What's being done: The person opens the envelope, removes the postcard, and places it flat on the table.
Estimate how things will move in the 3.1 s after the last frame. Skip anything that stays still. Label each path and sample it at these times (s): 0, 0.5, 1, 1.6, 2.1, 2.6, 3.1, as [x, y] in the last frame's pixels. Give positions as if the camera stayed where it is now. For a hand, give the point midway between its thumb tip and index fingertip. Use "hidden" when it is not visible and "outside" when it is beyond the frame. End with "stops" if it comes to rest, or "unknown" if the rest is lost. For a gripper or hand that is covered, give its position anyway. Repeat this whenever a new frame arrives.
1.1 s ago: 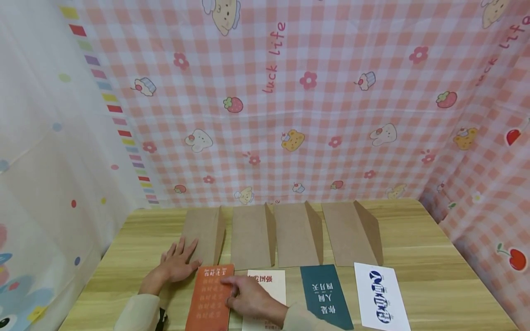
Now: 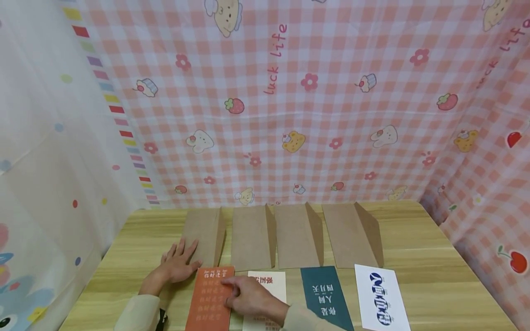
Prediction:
right hand: [223, 287] [226, 285] [230, 285] [228, 276] [228, 276] [228, 281] unknown

